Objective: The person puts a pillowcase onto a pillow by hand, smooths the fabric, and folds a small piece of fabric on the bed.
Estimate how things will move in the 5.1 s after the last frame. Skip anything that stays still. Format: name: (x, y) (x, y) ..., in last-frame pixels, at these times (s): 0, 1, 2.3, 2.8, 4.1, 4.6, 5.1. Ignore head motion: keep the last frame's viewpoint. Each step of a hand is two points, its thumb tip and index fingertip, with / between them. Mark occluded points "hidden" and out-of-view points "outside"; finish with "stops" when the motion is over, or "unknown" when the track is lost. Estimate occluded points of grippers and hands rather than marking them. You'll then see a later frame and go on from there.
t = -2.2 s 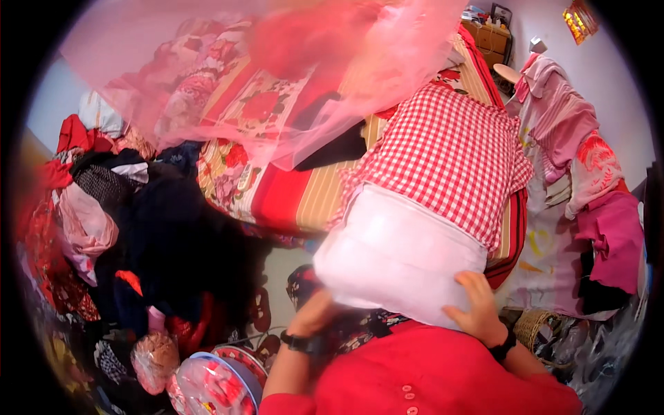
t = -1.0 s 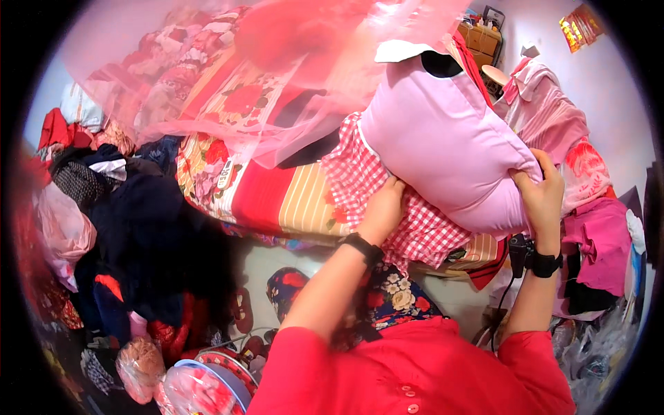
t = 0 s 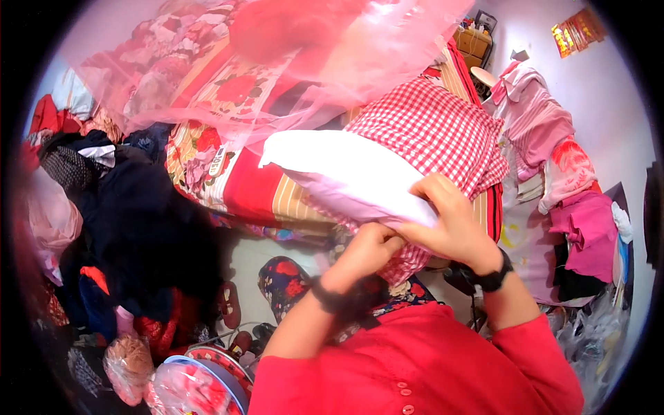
pale pink and white pillow: (353, 176) (345, 190) (376, 180) (361, 184) (379, 202) (392, 179) (368, 210)
red gingham pillowcase: (427, 140) (423, 148) (444, 148) (435, 162) (442, 140) (453, 143) (433, 149)
left hand: (403, 232)/(407, 227) (395, 268)/(395, 269) (360, 226)/(358, 220) (364, 228)/(367, 217) (337, 187)/(335, 173) (362, 169)/(363, 177) (325, 165)/(326, 164)
right hand: (412, 214)/(428, 189) (404, 251)/(407, 244) (405, 209)/(408, 198) (383, 256)/(403, 249) (386, 237)/(400, 194) (366, 213)/(375, 182) (326, 188)/(334, 181)

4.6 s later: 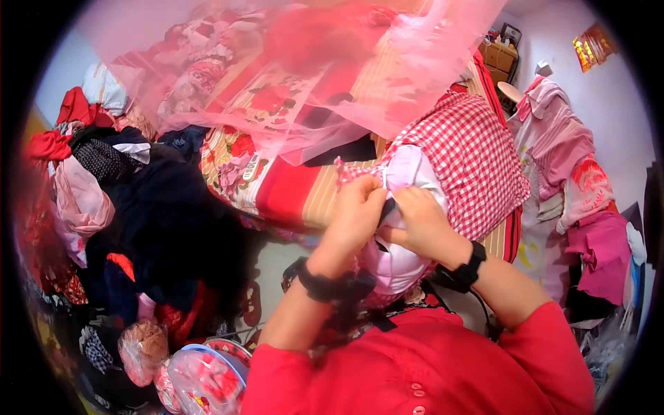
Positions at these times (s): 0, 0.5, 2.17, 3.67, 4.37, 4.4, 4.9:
pale pink and white pillow: (410, 197) (387, 224) (358, 217) (363, 230) (351, 195) (347, 187) hidden
red gingham pillowcase: (465, 166) (449, 170) (436, 173) (427, 180) (412, 192) (404, 191) (395, 231)
left hand: (383, 188)/(383, 195) (350, 182)/(351, 181) (324, 173)/(316, 166) (353, 262)/(347, 227) (323, 244)/(313, 219) (314, 240)/(301, 215) (290, 230)/(292, 225)
right hand: (385, 228)/(394, 200) (350, 203)/(358, 197) (364, 159)/(364, 157) (395, 230)/(390, 227) (460, 164)/(449, 175) (462, 150)/(452, 163) (431, 156)/(429, 164)

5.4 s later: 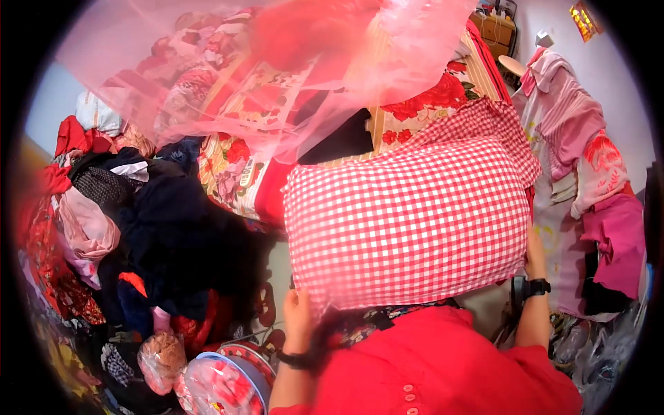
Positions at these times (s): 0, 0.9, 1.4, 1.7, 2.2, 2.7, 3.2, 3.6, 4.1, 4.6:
red gingham pillowcase: (409, 228) (390, 233) (397, 231) (392, 234) (390, 236) (392, 245) (392, 233) (436, 221) (586, 135) outside
left hand: (304, 286)/(306, 291) (272, 270)/(279, 276) (274, 196)/(273, 206) (262, 209)/(264, 212) (273, 193)/(278, 201) (275, 207)/(273, 212) (276, 250)/(287, 252) (292, 237)/(302, 236) outside (359, 112)/(362, 104)
right hand: (528, 217)/(520, 221) (523, 209)/(518, 218) (504, 167)/(497, 169) (501, 153)/(494, 159) (492, 127)/(484, 132) (506, 153)/(504, 157) (505, 236)/(500, 231) (556, 238)/(548, 231) (609, 345)/(609, 351) outside

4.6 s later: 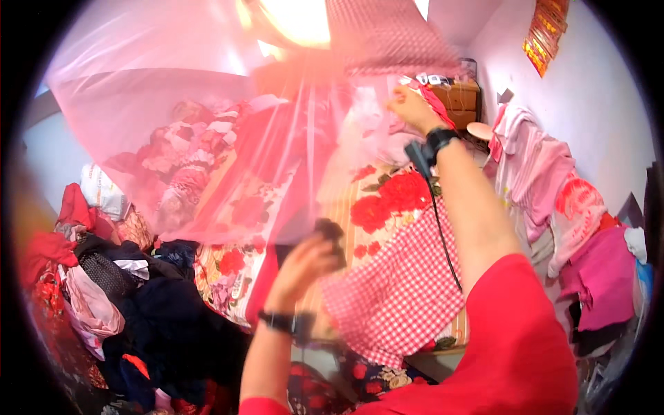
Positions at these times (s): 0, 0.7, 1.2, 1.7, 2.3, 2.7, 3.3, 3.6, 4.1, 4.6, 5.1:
red gingham pillowcase: (389, 39) (367, 101) hidden hidden hidden hidden hidden hidden hidden hidden hidden
red gingham cloth: (405, 290) (405, 290) (405, 290) (398, 296) (339, 342) (343, 335) (331, 300) (360, 266) (368, 300) (377, 306) (377, 306)
left hand: (312, 249)/(317, 237) (318, 346)/(321, 342) (337, 340)/(332, 336) (356, 332)/(360, 332) (228, 380)/(242, 371) (277, 404)/(274, 398) (178, 310)/(182, 311) (209, 303)/(213, 299) (267, 347)/(268, 344) (270, 349)/(268, 345) (330, 301)/(323, 281)
right hand: (381, 100)/(384, 94) (438, 252)/(439, 255) (447, 309)/(449, 309) (392, 361)/(393, 333) (437, 310)/(441, 302) (433, 323)/(437, 316) (502, 153)/(497, 152) (530, 166)/(529, 169) (496, 284)/(498, 285) (507, 281)/(510, 280) (380, 296)/(377, 279)

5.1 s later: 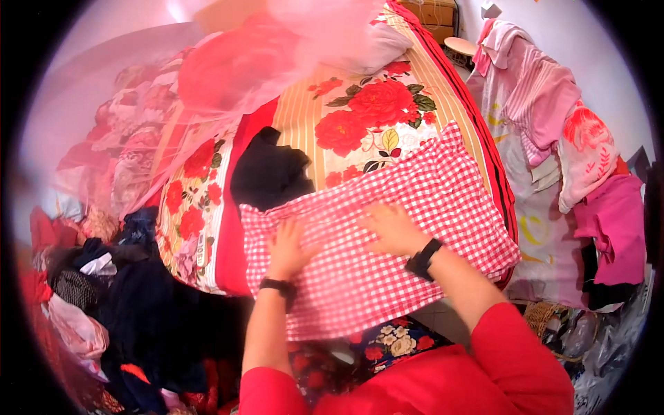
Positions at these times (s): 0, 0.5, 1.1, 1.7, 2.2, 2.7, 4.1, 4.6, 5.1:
red gingham cloth: (373, 244) (371, 243) (370, 243) (361, 236) (377, 231) (376, 234) (372, 231) (375, 231) (377, 243)
left hand: (316, 243)/(303, 218) (264, 223)/(257, 206) (251, 211)/(249, 207) (239, 206)/(239, 210) (253, 226)/(240, 205) (286, 240)/(269, 210) (284, 306)/(285, 301) (256, 292)/(263, 297) (255, 302)/(262, 301)
right hand: (375, 232)/(370, 211) (458, 140)/(464, 133) (456, 128)/(457, 129) (467, 128)/(466, 127) (430, 133)/(434, 118) (406, 187)/(410, 157) (514, 235)/(515, 230) (526, 222)/(527, 232) (524, 236)/(527, 237)

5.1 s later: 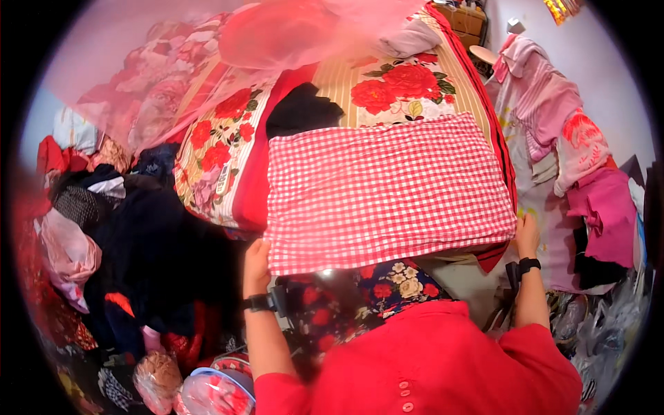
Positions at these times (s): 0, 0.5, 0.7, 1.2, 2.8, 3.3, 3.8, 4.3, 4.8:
red gingham cloth: (389, 195) (432, 171) (444, 176) (435, 187) (448, 182) (446, 182) (442, 184) (420, 206) (407, 217)
left hand: (266, 237)/(273, 238) (479, 169)/(480, 166) (487, 206)/(487, 198) (392, 240)/(390, 232) (425, 235)/(429, 237) (427, 246)/(427, 232) (422, 246)/(420, 237) (359, 254)/(353, 232) (349, 261)/(352, 257)
right hand: (519, 213)/(522, 216) (493, 219)/(492, 217) (514, 232)/(513, 234) (481, 134)/(485, 147) (437, 246)/(431, 246) (475, 227)/(471, 231) (506, 229)/(506, 229) (481, 270)/(483, 271) (384, 127)/(388, 124)

